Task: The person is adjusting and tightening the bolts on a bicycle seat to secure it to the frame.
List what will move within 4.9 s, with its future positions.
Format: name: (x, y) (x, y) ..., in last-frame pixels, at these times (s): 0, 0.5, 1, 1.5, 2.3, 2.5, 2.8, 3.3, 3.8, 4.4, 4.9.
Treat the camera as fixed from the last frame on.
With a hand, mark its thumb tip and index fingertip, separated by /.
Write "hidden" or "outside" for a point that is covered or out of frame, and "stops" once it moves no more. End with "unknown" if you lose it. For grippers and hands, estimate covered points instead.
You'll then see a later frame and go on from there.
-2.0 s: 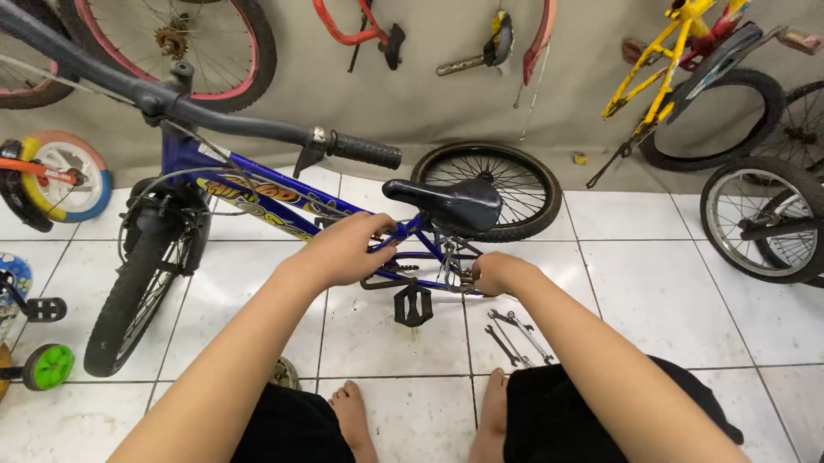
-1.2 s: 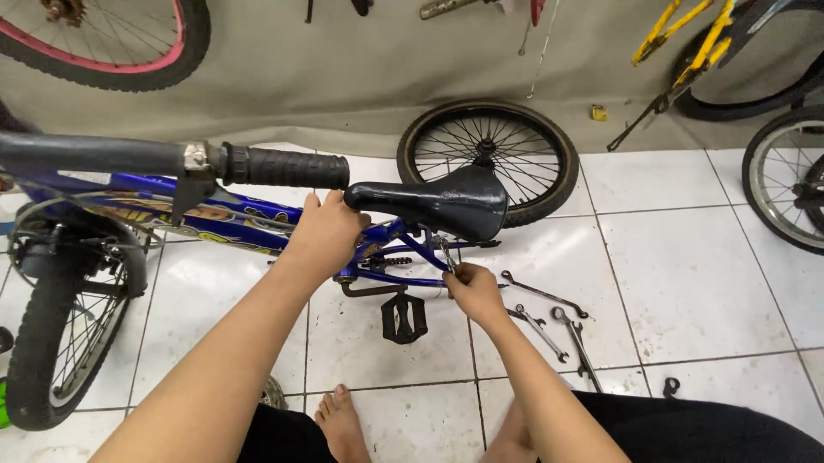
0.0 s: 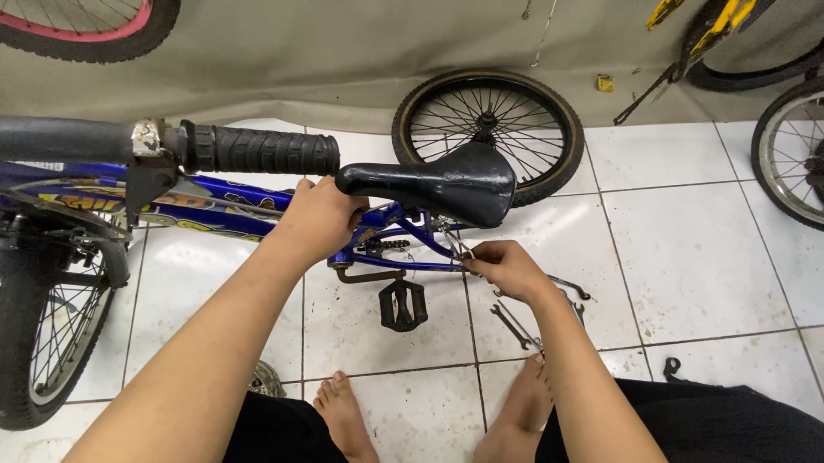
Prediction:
blue bicycle with black saddle: (257, 216) (257, 216) (261, 216) (260, 216) (253, 215) (236, 217) stops
small metal bolt fitting: (465, 260) (470, 254) (455, 253) (464, 267) hidden hidden hidden (339, 378) hidden hidden hidden
left hand: (351, 218)/(360, 213) (365, 239)/(363, 214) (367, 240)/(364, 212) (368, 240)/(363, 211) (353, 270)/(357, 230) (317, 287)/(322, 248) (231, 325)/(237, 286) (107, 369)/(115, 324) (133, 347)/(141, 297) (145, 341)/(147, 294) (213, 310)/(215, 269)
right hand: (469, 265)/(468, 259) (473, 255)/(475, 251) (436, 256)/(451, 246) (447, 254)/(455, 253) (402, 281)/(397, 257) (409, 300)/(406, 292) (414, 322)/(413, 310) (331, 386)/(335, 375) (232, 369)/(245, 366) (252, 371)/(260, 355) (266, 382)/(277, 369)

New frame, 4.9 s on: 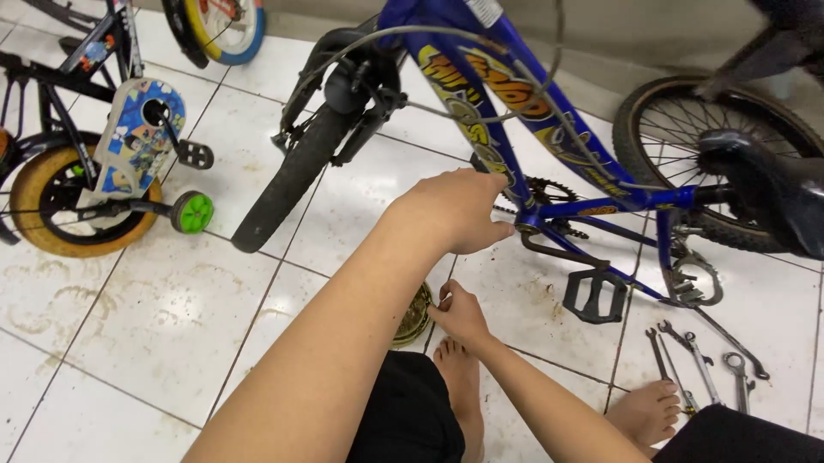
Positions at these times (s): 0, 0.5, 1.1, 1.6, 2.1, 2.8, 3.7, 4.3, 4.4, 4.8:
blue bicycle with black saddle: (547, 135) (551, 135) (537, 153) (538, 152) (534, 148) (565, 148) (660, 199) (660, 199) (660, 199) (679, 188)
left hand: (505, 224)/(498, 186) (652, 225)/(626, 219) (609, 199)/(615, 190) (644, 181)/(636, 187) (602, 192)/(612, 182) (585, 182)/(596, 164) (576, 75)/(588, 52) (520, 72)/(514, 66) (519, 76)/(518, 56) (569, 86)/(530, 33)
right hand: (430, 308)/(438, 301) (592, 397)/(581, 383) (711, 269)/(703, 249) (697, 252)/(691, 240) (749, 256)/(743, 237) (700, 308)/(707, 265) (734, 384)/(695, 316) outside (807, 308)/outside (802, 286)/outside

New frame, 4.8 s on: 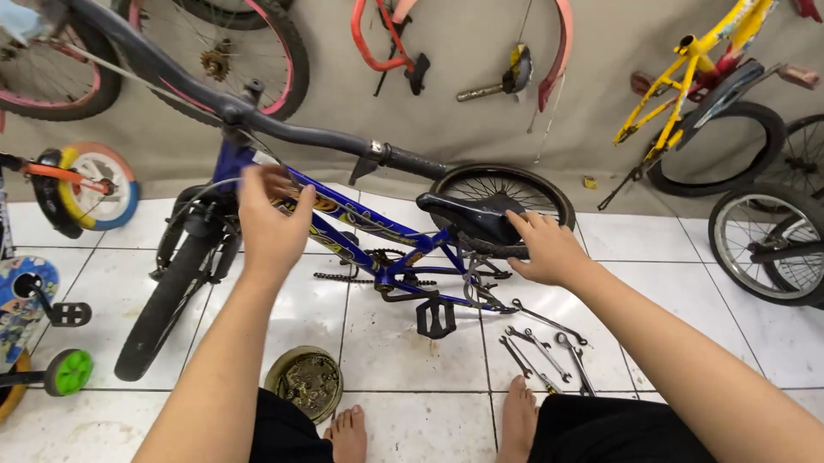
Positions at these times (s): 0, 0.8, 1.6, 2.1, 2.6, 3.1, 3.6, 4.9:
blue bicycle with black saddle: (360, 221) (369, 207) (378, 212) (392, 218) (403, 217) (395, 211) (392, 194) (387, 198)
left hand: (309, 189)/(280, 171) (358, 225)/(370, 214) (363, 229)/(383, 207) (358, 228)/(381, 211) (369, 216)/(388, 203) (363, 203)/(371, 204) (396, 195)/(374, 197) (398, 221)/(383, 203)
right hand: (510, 262)/(507, 214) (472, 235)/(481, 200) (479, 261)/(499, 228) (497, 276)/(501, 237) (487, 276)/(495, 253) (473, 267)/(486, 266) (458, 279)/(474, 280) (424, 327)/(433, 304)

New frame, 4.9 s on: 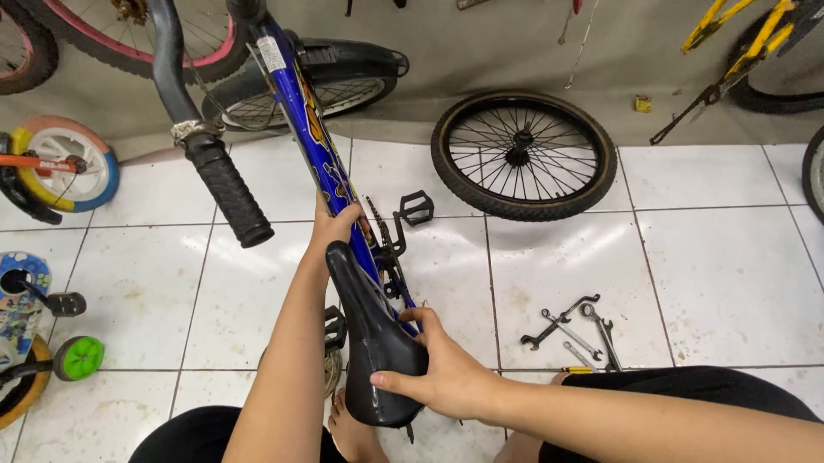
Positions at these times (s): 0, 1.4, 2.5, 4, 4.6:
blue bicycle with black saddle: (335, 186) (343, 208) (349, 220) (338, 206) (335, 212)
left hand: (361, 208)/(345, 182) (352, 349)/(358, 364) (363, 340)/(382, 333) (363, 326)/(379, 329) (366, 324)/(384, 326)
right hand: (374, 374)/(402, 321) (408, 338)/(394, 325) (403, 314)/(397, 314) (389, 318)/(396, 329) (388, 323)/(380, 320)

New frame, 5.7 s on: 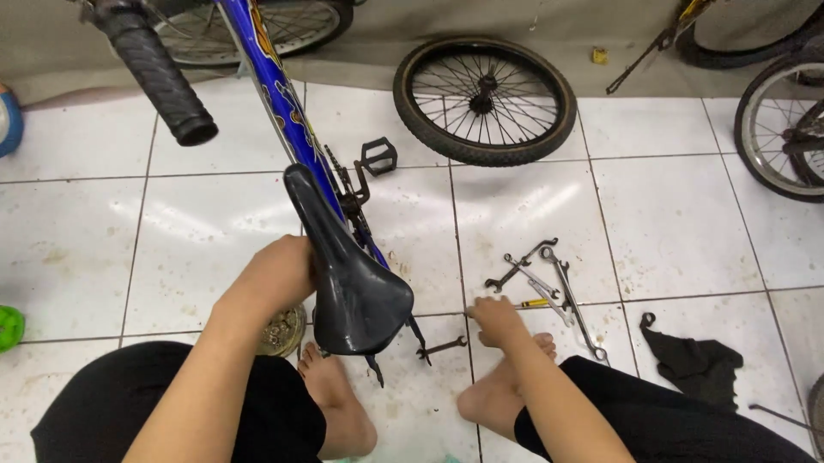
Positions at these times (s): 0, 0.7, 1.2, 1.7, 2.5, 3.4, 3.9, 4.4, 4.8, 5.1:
blue bicycle with black saddle: (299, 141) (302, 140) (309, 145) (299, 142) (301, 148) (297, 144) (299, 155) (296, 151) (300, 153) (259, 161)
small dark open-end wrench: (442, 347) (438, 354) (475, 332) (415, 202) (374, 240) (382, 235) (381, 233) (402, 234) (436, 291) (434, 299)
left hand: (319, 273)/(322, 272) (320, 266)/(320, 269) (341, 267)/(340, 263) (345, 255)/(343, 241) (347, 261)/(349, 253) (316, 255)/(341, 282) (341, 269)/(341, 256) (338, 267)/(339, 251) (253, 232)/(241, 215) outside
right hand: (481, 333)/(472, 316) (454, 359)/(441, 348) (482, 338)/(482, 336) (412, 175)/(388, 190) (348, 242)/(376, 245) (374, 242)/(386, 248) (393, 209)/(393, 242) (416, 213)/(400, 228) (416, 282)/(425, 283) (417, 287)/(423, 296)

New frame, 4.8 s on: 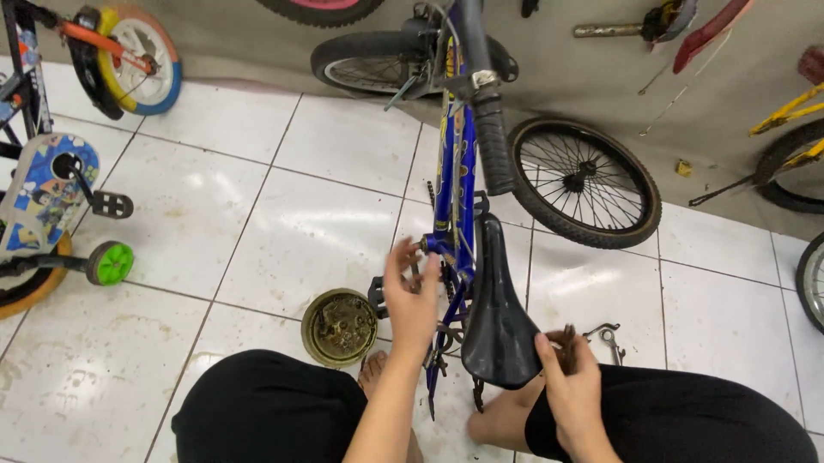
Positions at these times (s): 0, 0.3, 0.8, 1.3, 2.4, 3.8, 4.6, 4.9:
blue bicycle with black saddle: (463, 199) (480, 210) (493, 173) (495, 166) (492, 153) (500, 157) stops
small dark open-end wrench: (569, 351) (564, 357) (604, 321) (631, 284) (650, 255) (655, 254) stops
left hand: (435, 258)/(418, 239) (514, 45)/(475, 64) (436, 13)/(421, 42) (411, 27)/(384, 49) (471, 195)/(490, 227) (560, 246)/(555, 247) (567, 247)/(553, 241) (568, 235)/(566, 251)
right hand: (543, 337)/(542, 338) (544, 341)/(541, 350) (592, 305)/(573, 310) (619, 265)/(605, 278) (647, 242)/(638, 248) stops

